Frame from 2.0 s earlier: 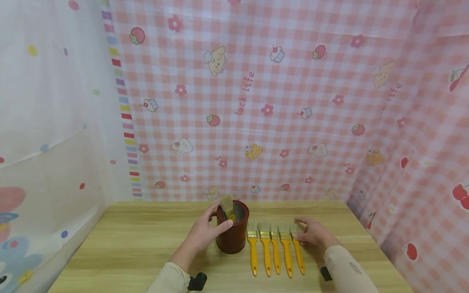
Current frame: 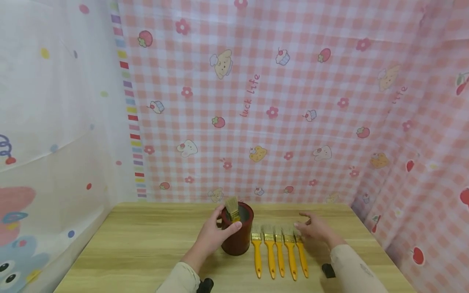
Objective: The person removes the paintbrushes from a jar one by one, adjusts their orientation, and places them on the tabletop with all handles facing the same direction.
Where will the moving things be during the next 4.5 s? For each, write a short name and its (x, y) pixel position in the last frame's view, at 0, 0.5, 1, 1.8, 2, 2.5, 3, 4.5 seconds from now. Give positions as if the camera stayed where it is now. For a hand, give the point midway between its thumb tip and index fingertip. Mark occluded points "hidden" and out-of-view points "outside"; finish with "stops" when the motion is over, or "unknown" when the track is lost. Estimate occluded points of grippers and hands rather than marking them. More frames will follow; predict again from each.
yellow-handled paintbrush: (234, 211) (234, 211) (234, 211) (232, 208) (232, 208) (232, 209) (236, 206) (300, 200)
right hand: (292, 215) (269, 195) (238, 195) (233, 199) (231, 199) (229, 201) (232, 195) (304, 181)

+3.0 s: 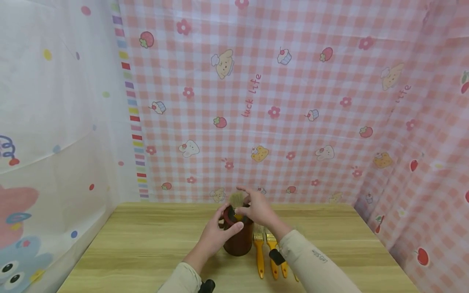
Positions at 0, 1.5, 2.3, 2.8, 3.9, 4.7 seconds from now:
yellow-handled paintbrush: (237, 207) (302, 200) (326, 240) (320, 248) (315, 251) (314, 252)
right hand: (234, 195) (306, 181) (315, 215) (309, 222) (304, 226) (304, 228)

